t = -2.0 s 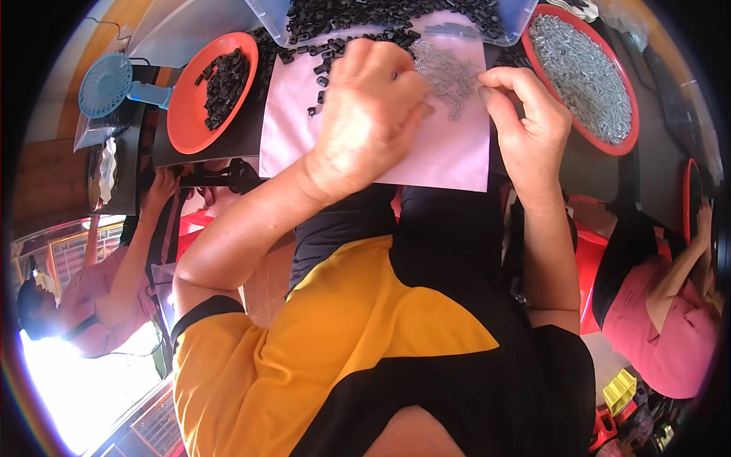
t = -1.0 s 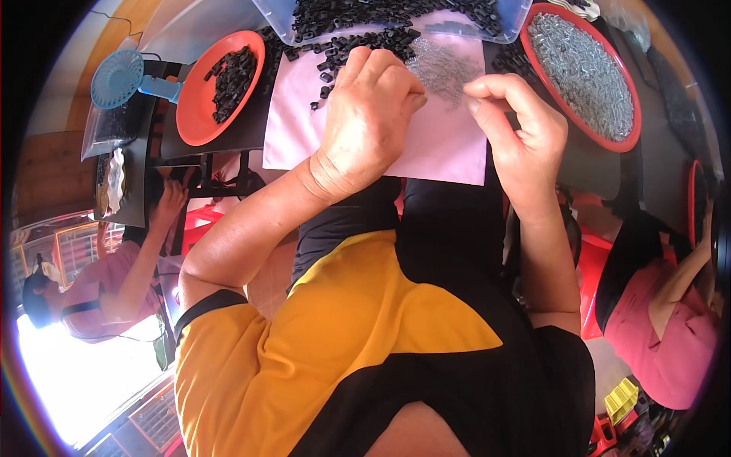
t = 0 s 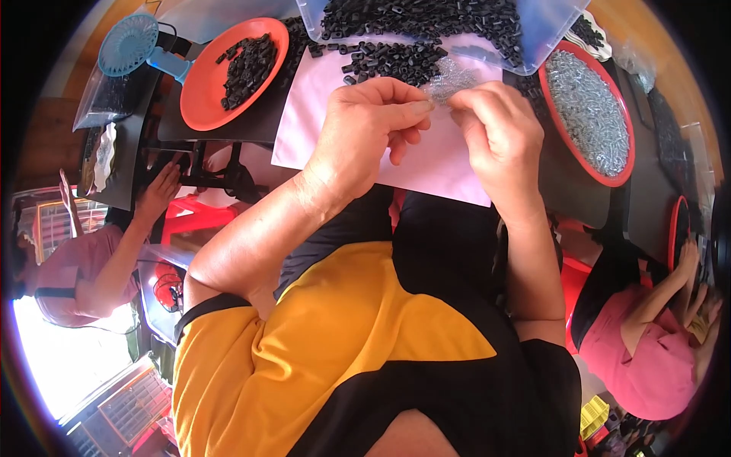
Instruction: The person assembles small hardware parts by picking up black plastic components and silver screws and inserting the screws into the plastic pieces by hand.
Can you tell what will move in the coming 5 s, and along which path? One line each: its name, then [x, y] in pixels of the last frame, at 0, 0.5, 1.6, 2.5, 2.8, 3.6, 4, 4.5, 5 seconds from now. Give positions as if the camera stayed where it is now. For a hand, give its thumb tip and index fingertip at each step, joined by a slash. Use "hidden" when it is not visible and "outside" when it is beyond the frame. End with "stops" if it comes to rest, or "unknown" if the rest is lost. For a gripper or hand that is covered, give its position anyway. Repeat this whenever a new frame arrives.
silver screw: [441, 104] [428, 127] [396, 90] hidden hidden hidden hidden hidden hidden
small black plastic piece: hidden hidden [392, 99] [374, 117] [366, 107] [309, 106] [371, 102] [391, 105] [393, 107]
small black plastic piece: hidden hidden hidden hidden hidden hidden [372, 99] [394, 102] [397, 105]
left hand: [426, 104]/[428, 108] [420, 125]/[424, 136] [385, 106]/[392, 94] [368, 116]/[365, 84] [345, 107]/[361, 103] [301, 111]/[314, 109] [363, 107]/[370, 104] [388, 108]/[392, 107] [390, 110]/[392, 112]
right hand: [466, 113]/[463, 103] [435, 132]/[432, 120] [404, 93]/[400, 85] [382, 124]/[377, 109] [375, 116]/[367, 100] [354, 102]/[347, 98] [380, 90]/[375, 90] [401, 101]/[399, 94] [414, 97]/[390, 92]

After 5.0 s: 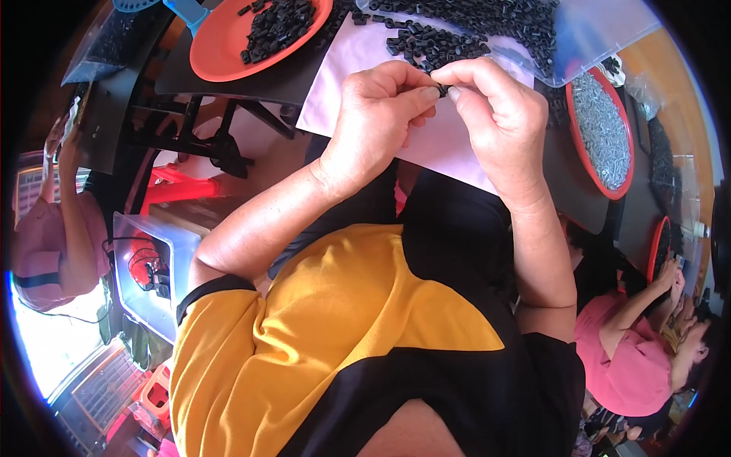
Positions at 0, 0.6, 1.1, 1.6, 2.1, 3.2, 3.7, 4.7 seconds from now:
left hand: [435, 93]/[435, 95] [436, 101]/[435, 102] [419, 86]/[424, 92] [421, 89]/[427, 94] [392, 95]/[412, 83] [382, 71]/[392, 78] [389, 60]/[388, 48] [421, 44]/[420, 34]
right hand: [465, 85]/[448, 75] [461, 96]/[437, 89] [410, 94]/[417, 84] [423, 91]/[426, 91] [396, 102]/[407, 93] [428, 108]/[435, 97] [491, 113]/[489, 104] [497, 101]/[501, 98]

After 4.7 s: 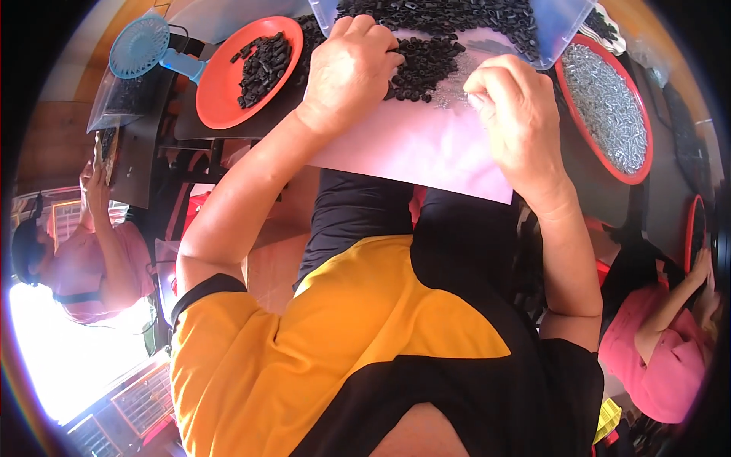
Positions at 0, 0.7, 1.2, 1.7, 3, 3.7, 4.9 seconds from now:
silver screw: [467, 96] [452, 77] [428, 130] [424, 141] [431, 125] hidden hidden
small black plastic piece: hidden hidden hidden [387, 117] [390, 117] [408, 123] [397, 128]
left hand: [394, 58]/[391, 48] [397, 82]/[397, 64] [417, 131]/[428, 141] [411, 139]/[422, 156] [383, 120]/[392, 109] [402, 130]/[397, 122] [392, 131]/[402, 129]
right hand: [474, 99]/[476, 95] [463, 82]/[466, 78] [439, 130]/[434, 125] [437, 143]/[436, 138] [440, 128]/[441, 122] [424, 121]/[402, 114] [419, 133]/[401, 113]

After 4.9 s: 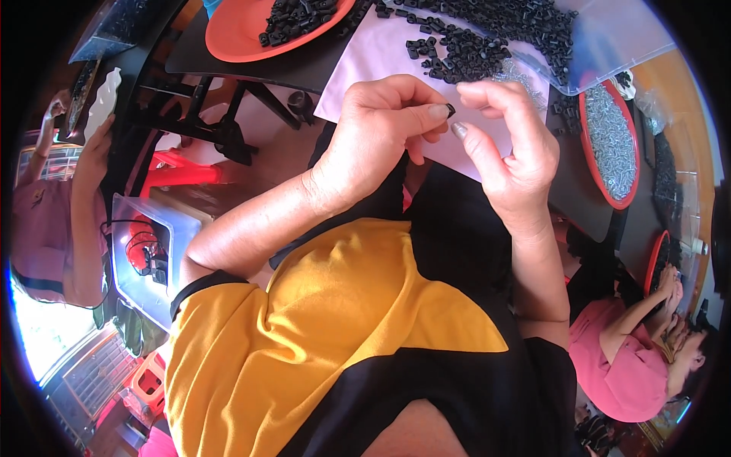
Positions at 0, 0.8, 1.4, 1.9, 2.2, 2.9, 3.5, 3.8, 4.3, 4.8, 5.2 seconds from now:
small black plastic piece: [450, 110] [417, 82] [393, 51] [428, 24] [444, 57] [449, 79] [449, 84] [455, 87] [454, 87] [454, 88] [455, 97]
small black plastic piece: hidden hidden hidden [398, 99] [463, 78] [453, 76] [451, 79] [458, 83] [455, 84] [457, 84] hidden
left hand: [441, 111]/[446, 112] [407, 80]/[420, 89] [381, 52]/[395, 58] [414, 27]/[426, 31] [434, 60]/[444, 57] [442, 83]/[447, 83] [440, 87]/[444, 88] [444, 92]/[449, 92] [446, 92]/[449, 91] [444, 94]/[450, 92] [448, 99]/[449, 99]
right hand: [470, 121]/[470, 97] [443, 63]/[439, 57] [443, 61]/[434, 53] [407, 104]/[410, 92] [470, 83]/[472, 72] [463, 71]/[454, 66] [462, 78]/[464, 67] [470, 84]/[460, 72] [468, 81]/[464, 61] [476, 78]/[464, 65] [467, 90]/[474, 91]

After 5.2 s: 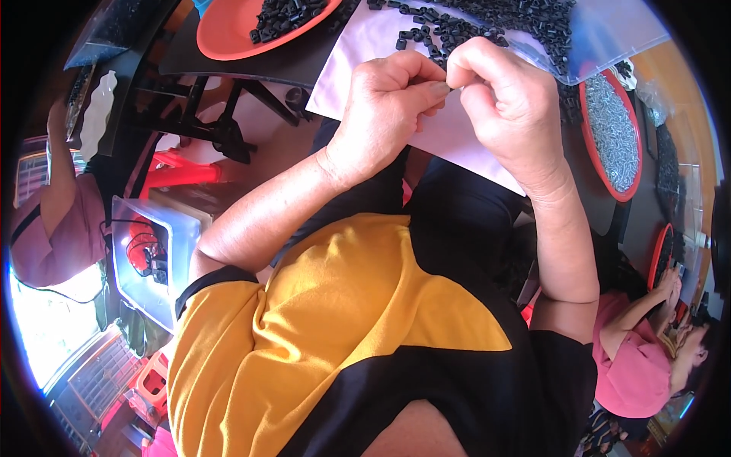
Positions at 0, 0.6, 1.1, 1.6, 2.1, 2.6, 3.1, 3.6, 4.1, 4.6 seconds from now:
silver screw: hidden hidden hidden hidden hidden [483, 92] [490, 90] [481, 93] [469, 87] [448, 67]
small black plastic piece: hidden hidden hidden hidden hidden hidden hidden hidden [395, 41] [443, 77]
left hand: [442, 90]/[443, 89] [432, 90]/[441, 85] [409, 90]/[424, 84] [384, 87]/[407, 77] [346, 20]/[344, 8] [473, 98]/[470, 95] [467, 86]/[466, 87] [473, 88]/[473, 99] [398, 45]/[387, 30] [435, 68]/[439, 71]
right hand: [461, 80]/[468, 80] [423, 92]/[434, 91] [405, 95]/[416, 78] [393, 105]/[406, 95] [492, 97]/[493, 90] [495, 100]/[497, 95] [502, 97]/[504, 86] [486, 100]/[490, 89] [477, 91]/[477, 82] [459, 73]/[459, 66]

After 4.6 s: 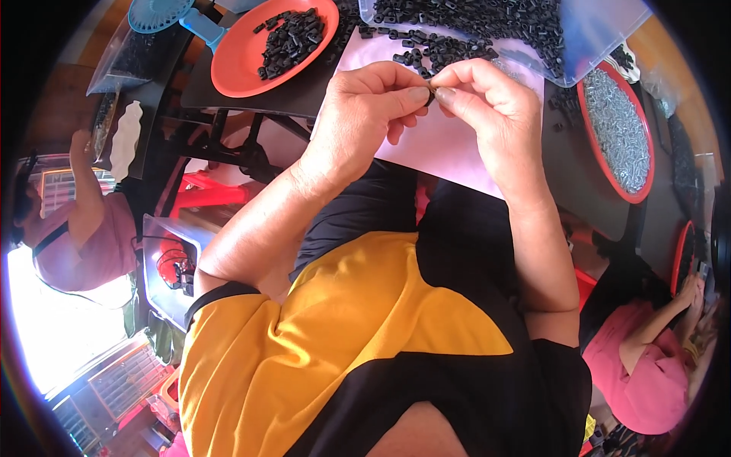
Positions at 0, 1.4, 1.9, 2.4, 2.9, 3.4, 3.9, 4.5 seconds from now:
small black plastic piece: [429, 97] [392, 38] [404, 54] [421, 73] [426, 89] [431, 92] [432, 96] [434, 98]
small black plastic piece: hidden hidden hidden [428, 79] [428, 85] [433, 88] [435, 93] [437, 97]
left hand: [420, 90]/[427, 92] [380, 46]/[396, 46] [397, 61]/[407, 62] [413, 80]/[419, 78] [421, 94]/[424, 93] [426, 99]/[430, 99] [429, 102]/[430, 105] [430, 106]/[432, 107]
right hand: [443, 91]/[442, 84] [374, 116]/[370, 107] [382, 127]/[378, 118] [436, 65]/[432, 63] [432, 74]/[424, 61] [449, 84]/[427, 73] [451, 88]/[422, 80] [456, 94]/[436, 81]

